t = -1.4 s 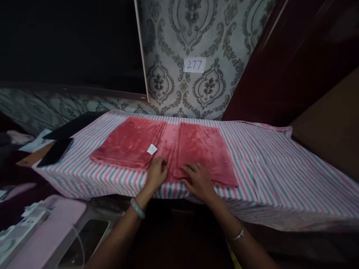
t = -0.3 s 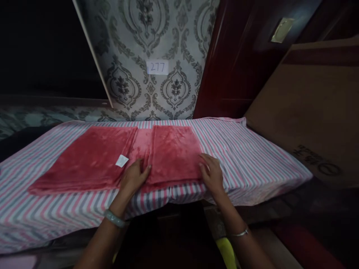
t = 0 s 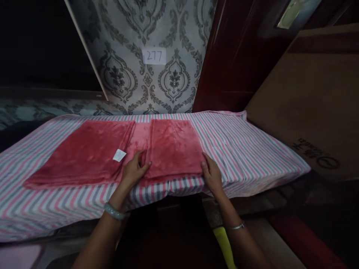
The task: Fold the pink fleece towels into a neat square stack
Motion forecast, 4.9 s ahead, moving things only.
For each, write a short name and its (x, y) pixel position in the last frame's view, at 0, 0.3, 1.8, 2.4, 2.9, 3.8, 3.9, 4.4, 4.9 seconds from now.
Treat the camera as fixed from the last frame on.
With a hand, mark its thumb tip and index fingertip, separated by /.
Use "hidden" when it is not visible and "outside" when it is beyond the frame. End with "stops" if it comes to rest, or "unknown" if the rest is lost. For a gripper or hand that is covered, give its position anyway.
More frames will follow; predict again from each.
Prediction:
left hand: (151, 161)/(144, 151) (147, 164)/(146, 152) (147, 154)/(151, 148) (142, 168)/(149, 163) (142, 169)/(149, 162) (152, 173)/(158, 163) (151, 173)/(157, 163) (149, 163)/(150, 155) (139, 175)/(146, 169)
right hand: (203, 162)/(202, 153) (202, 165)/(200, 155) (183, 168)/(179, 160) (195, 166)/(191, 167) (199, 165)/(194, 166) (194, 139)/(191, 132) (183, 149)/(178, 137) (179, 155)/(175, 150) (174, 163)/(169, 157)

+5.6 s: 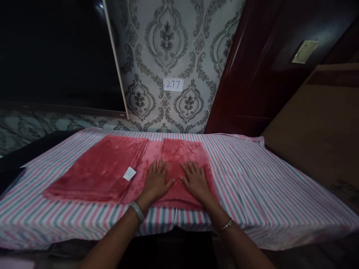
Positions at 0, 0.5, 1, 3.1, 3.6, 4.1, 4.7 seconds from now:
pink fleece towel: (150, 167) (150, 167) (150, 167) (133, 170) (106, 177) (104, 173) (170, 186)
left hand: (173, 180)/(167, 164) (169, 180)/(170, 168) (180, 168)/(180, 156) (78, 170)/(91, 163) unknown
right hand: (181, 177)/(181, 165) (184, 170)/(183, 161) (186, 159)/(188, 151) (142, 120)/(140, 122) (128, 160)/(132, 158) (130, 169)/(132, 164) (195, 155)/(194, 151)

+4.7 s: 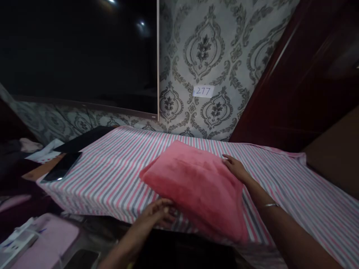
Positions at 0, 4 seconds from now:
pink fleece towel: (196, 187) (196, 173)
left hand: (171, 206)/(173, 204) (157, 170)/(156, 167)
right hand: (222, 160)/(220, 156) (247, 188)/(236, 184)

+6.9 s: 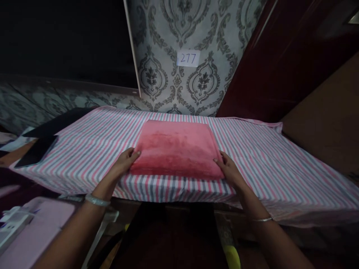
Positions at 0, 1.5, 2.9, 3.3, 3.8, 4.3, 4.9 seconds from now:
right hand: (213, 158)/(213, 151) (186, 134)/(188, 128) (188, 143)/(184, 134) (180, 135)/(178, 128) (181, 133)/(180, 126) (159, 147)/(153, 138) (161, 131)/(161, 126)

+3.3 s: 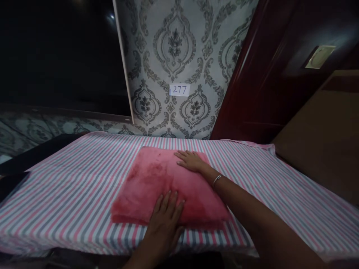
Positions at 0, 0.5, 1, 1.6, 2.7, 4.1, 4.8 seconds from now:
left hand: (177, 222)/(185, 201) (177, 223)/(185, 201) (163, 220)/(169, 201) (160, 223)/(164, 201) (146, 222)/(145, 201) (170, 226)/(171, 203) (206, 230)/(209, 209)
right hand: (177, 163)/(174, 154) (178, 161)/(176, 152) (153, 182)/(147, 169) (156, 159)/(156, 152) (136, 183)/(130, 173) (183, 171)/(178, 161) (183, 156)/(181, 152)

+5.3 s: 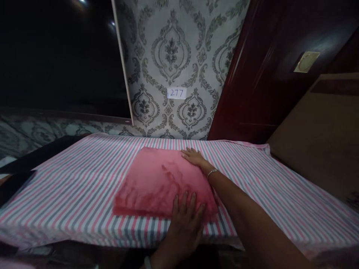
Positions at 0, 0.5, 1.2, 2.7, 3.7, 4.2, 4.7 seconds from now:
left hand: (201, 226)/(205, 204) (182, 219)/(179, 197) (182, 220)/(179, 198) (161, 217)/(157, 197) (147, 210)/(144, 193) (146, 210)/(145, 193) (149, 193)/(150, 177)
right hand: (181, 154)/(181, 150) (166, 180)/(161, 169) (166, 158)/(166, 153) (150, 158)/(152, 152) (137, 158)/(140, 153) (139, 158)/(141, 149) (174, 197)/(171, 180)

